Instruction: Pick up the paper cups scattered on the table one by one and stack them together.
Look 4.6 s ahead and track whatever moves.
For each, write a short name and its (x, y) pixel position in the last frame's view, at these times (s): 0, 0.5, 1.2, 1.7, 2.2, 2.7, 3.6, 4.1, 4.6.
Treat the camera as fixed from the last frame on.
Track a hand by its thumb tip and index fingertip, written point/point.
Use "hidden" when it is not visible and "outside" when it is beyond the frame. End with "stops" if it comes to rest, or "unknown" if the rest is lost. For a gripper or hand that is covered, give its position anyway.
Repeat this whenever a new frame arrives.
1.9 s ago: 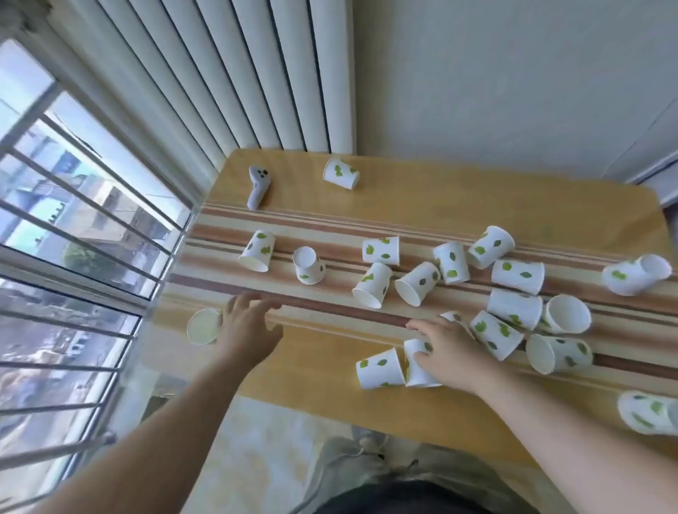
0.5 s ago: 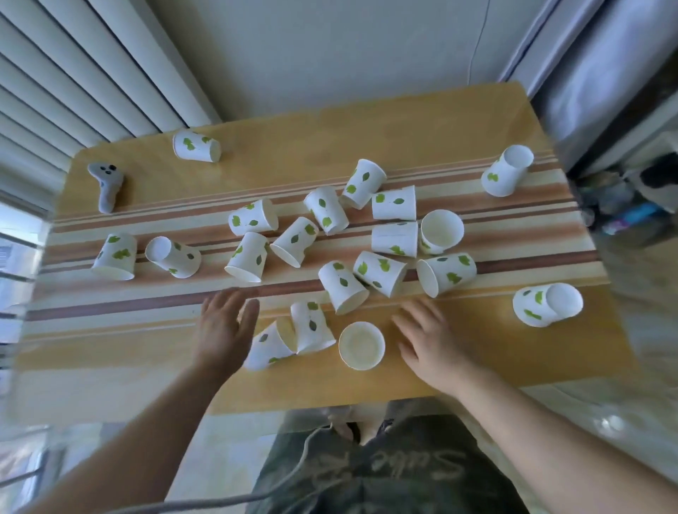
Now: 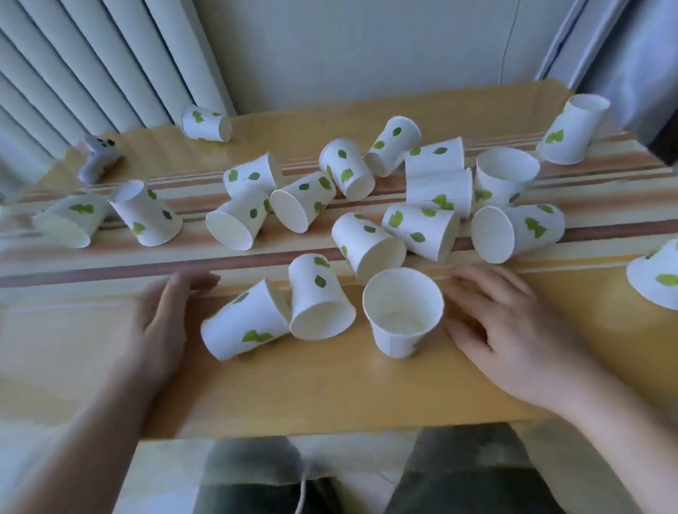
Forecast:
white paper cup with green leaves: (402, 313) (402, 313) (391, 313) (398, 334) (391, 320) (334, 324) (261, 282) (255, 284) (243, 282)
white paper cup with green leaves: (246, 320) (246, 330) (287, 214) (394, 294) (391, 281) (333, 291) hidden hidden hidden
white paper cup with green leaves: (318, 297) (318, 297) (318, 297) (318, 297) (322, 291) (214, 245) (195, 223) (245, 252) (245, 245)
left hand: (177, 278)/(216, 284) (225, 359)/(215, 279) (325, 276)/(301, 215) (407, 404)/(378, 251) (323, 330)/(318, 262) (231, 266)/(235, 245) (212, 254)/(193, 212) (278, 301)/(263, 271) (266, 292)/(244, 269)
right hand: (451, 322)/(444, 295) (473, 328)/(459, 305) (369, 349)/(390, 274) (368, 359)/(391, 276) (371, 347)/(383, 266) (316, 351)/(336, 286) (251, 312)/(256, 251) (258, 309)/(260, 260) (347, 290)/(366, 240)

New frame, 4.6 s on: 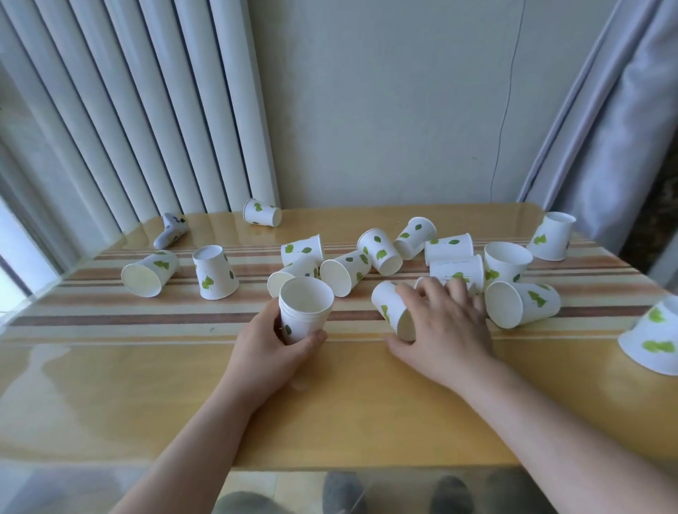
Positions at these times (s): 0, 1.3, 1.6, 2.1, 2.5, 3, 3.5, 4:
white paper cup with green leaves: (302, 326) (299, 322) (297, 318) (293, 316) (294, 315) (294, 315) (348, 300) (360, 297)
white paper cup with green leaves: (394, 308) (343, 288) (308, 287) (303, 283) (309, 287) hidden hidden hidden
white paper cup with green leaves: (345, 271) (345, 271) (345, 271) (344, 280) (369, 276) (334, 270) (348, 271) (357, 269)
left hand: (322, 335)/(306, 314) (313, 344)/(308, 298) (309, 339)/(291, 302) (308, 335)/(289, 300) (302, 340)/(289, 302) (307, 337)/(300, 296) (342, 344)/(315, 301) (316, 292)/(280, 256)
right hand: (387, 342)/(402, 301) (333, 313)/(354, 260) (379, 289)/(359, 235) (362, 294)/(338, 259) (355, 282)/(376, 255) (320, 293)/(336, 245) (334, 315)/(347, 277) (348, 311)/(371, 270)

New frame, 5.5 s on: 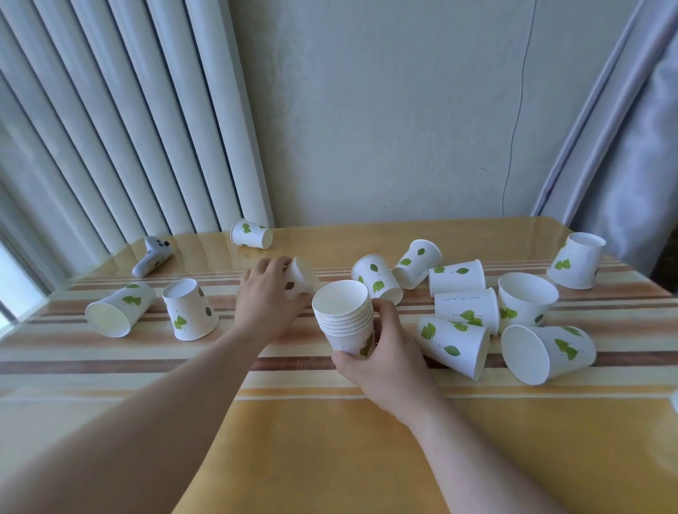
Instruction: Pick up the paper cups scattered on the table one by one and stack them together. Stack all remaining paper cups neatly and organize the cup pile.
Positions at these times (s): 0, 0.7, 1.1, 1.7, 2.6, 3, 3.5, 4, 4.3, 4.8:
white paper cup with green leaves: (352, 339) (349, 340) (351, 342) (350, 342) (351, 342) (349, 349) (271, 340) (279, 340) (278, 339) (277, 334)
white paper cup with green leaves: (298, 279) (320, 285) (336, 295) (338, 296) hidden hidden hidden hidden hidden hidden
white paper cup with green leaves: (190, 309) (190, 309) (190, 309) (218, 312) (321, 275) (332, 295) (263, 295) (280, 287) hidden hidden
white paper cup with green leaves: (120, 309) (120, 309) (120, 309) (120, 309) (120, 309) (120, 309) (120, 309) (186, 257) (245, 263) (280, 283)
left hand: (306, 294)/(287, 264) (341, 307)/(315, 256) (275, 307)/(268, 289) (227, 305)/(199, 264) (342, 300)/(308, 237) (319, 328)/(274, 254) (139, 328)/(80, 294) (177, 264)/(142, 216) (232, 275)/(221, 229) (269, 331)/(274, 287)
right hand: (338, 355)/(361, 315) (332, 354)/(354, 308) (333, 355)/(355, 311) (333, 354)/(356, 310) (333, 354)/(356, 310) (329, 362)/(352, 315) (255, 354)/(278, 310) (267, 351)/(285, 311) (264, 350)/(284, 307) (260, 347)/(288, 309)

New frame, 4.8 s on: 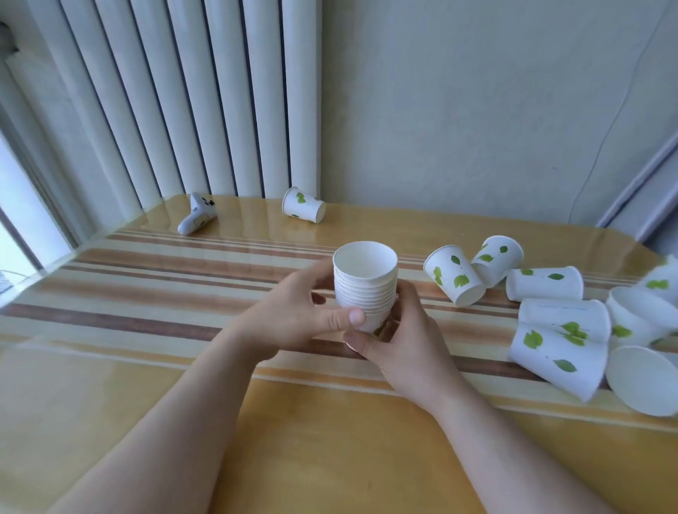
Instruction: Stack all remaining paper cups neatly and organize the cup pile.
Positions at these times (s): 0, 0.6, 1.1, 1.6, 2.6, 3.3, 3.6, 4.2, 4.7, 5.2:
white paper cup with green leaves: (366, 320) (337, 293) (325, 284) (316, 277) (293, 264) (411, 346) (464, 380) (452, 376) (426, 361) (434, 366)
white paper cup with green leaves: (454, 274) (442, 264) (431, 226) (360, 236) (315, 223) hidden hidden hidden hidden hidden
white paper cup with green leaves: (303, 206) (303, 206) (303, 206) (303, 206) (367, 222) (546, 297) (594, 351) (516, 322) (495, 332) hidden
white paper cup with green leaves: (558, 359) (558, 359) (558, 359) (558, 359) hidden hidden hidden (558, 371) (617, 370) (580, 365)
left hand: (368, 317)/(361, 267) (350, 317)/(349, 272) (335, 306)/(334, 257) (327, 301)/(321, 255) (306, 280)/(290, 249) (422, 385)/(436, 323) (475, 423)/(483, 353) (467, 409)/(470, 361) (433, 396)/(441, 322) (438, 402)/(453, 327)
right hand: (344, 331)/(375, 293) (432, 274)/(449, 240) (429, 225)/(469, 204) (365, 236)/(399, 196) (351, 232)/(378, 212) (497, 332)/(553, 260) (566, 390)/(581, 301) (575, 408)/(566, 346) (591, 404)/(624, 344) (556, 389)/(607, 299)

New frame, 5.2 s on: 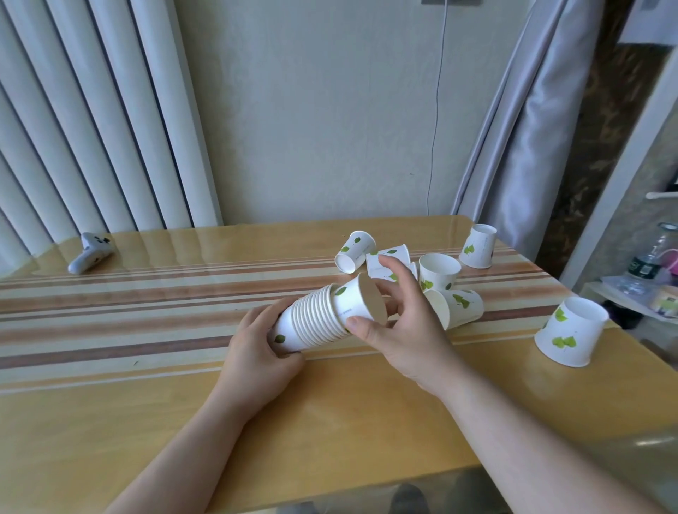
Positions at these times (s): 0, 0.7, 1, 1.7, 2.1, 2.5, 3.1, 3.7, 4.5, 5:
white paper cup with green leaves: (456, 307) (452, 316) (454, 302) (354, 297) (333, 278) (340, 276) hidden hidden hidden hidden
white paper cup with green leaves: (439, 272) (439, 272) (439, 272) (439, 272) (439, 272) (446, 280) (371, 260) (342, 271) (340, 275) hidden
white paper cup with green leaves: (407, 276) (407, 276) (407, 276) (407, 276) (407, 276) (407, 276) (407, 276) (407, 276) (413, 259) (368, 273)
left hand: (294, 359)/(299, 301) (295, 357)/(298, 301) (296, 356)/(297, 300) (294, 356)/(297, 300) (301, 346)/(294, 293) (315, 344)/(302, 300) (321, 352)/(315, 300) (315, 347)/(302, 294) (314, 343)/(295, 287) (315, 350)/(305, 293)
right hand: (346, 322)/(375, 258) (461, 342)/(454, 294) (435, 322)/(456, 285) (345, 333)/(364, 271) (438, 280)/(470, 246) (430, 279)/(474, 247) (366, 261)/(370, 244) (403, 279)/(416, 244) (423, 264)/(433, 254) (363, 287)/(367, 245)

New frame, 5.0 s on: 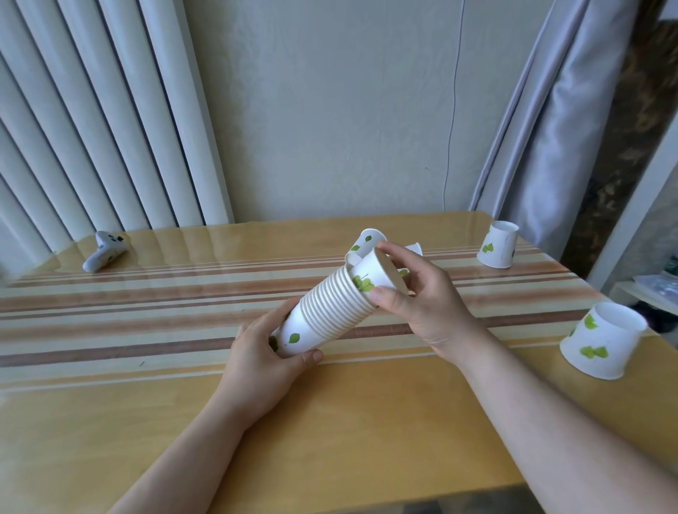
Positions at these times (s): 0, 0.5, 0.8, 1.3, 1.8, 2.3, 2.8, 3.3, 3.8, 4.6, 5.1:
white paper cup with green leaves: (298, 335) (297, 333) (296, 332) (295, 333) (298, 333) (295, 332) (294, 331) (300, 333) (305, 332) (402, 327) (402, 328)
white paper cup with green leaves: (376, 276) (342, 265) (345, 265) (348, 269) hidden hidden hidden hidden hidden hidden hidden
white paper cup with green leaves: (411, 251) (411, 251) (395, 262) (396, 289) (357, 300) (342, 266) (340, 267) hidden hidden hidden hidden
white paper cup with green leaves: (366, 244) (366, 244) (366, 244) (366, 244) (366, 244) (366, 244) (410, 279) (374, 269) (359, 258) (464, 248) (461, 252)
white paper cup with green leaves: (604, 339) (604, 339) (604, 339) (604, 339) (604, 339) (604, 339) (604, 339) (604, 339) (604, 339) (604, 339) (562, 335)
left hand: (320, 355)/(310, 296) (318, 350)/(305, 298) (318, 350)/(304, 299) (316, 350)/(304, 295) (317, 354)/(308, 297) (317, 350)/(301, 291) (318, 349)/(305, 292) (321, 354)/(309, 296) (326, 354)/(312, 307) (427, 339)/(396, 307) (426, 338)/(395, 307)
right hand: (370, 291)/(375, 245) (418, 280)/(421, 233) (415, 289)/(408, 257) (418, 281)/(431, 257) (379, 278)/(403, 223) (424, 267)/(449, 249) (428, 261)/(423, 272) (367, 267)/(401, 216) (421, 339)/(426, 295) (508, 315)/(492, 296) (547, 349)/(592, 330)

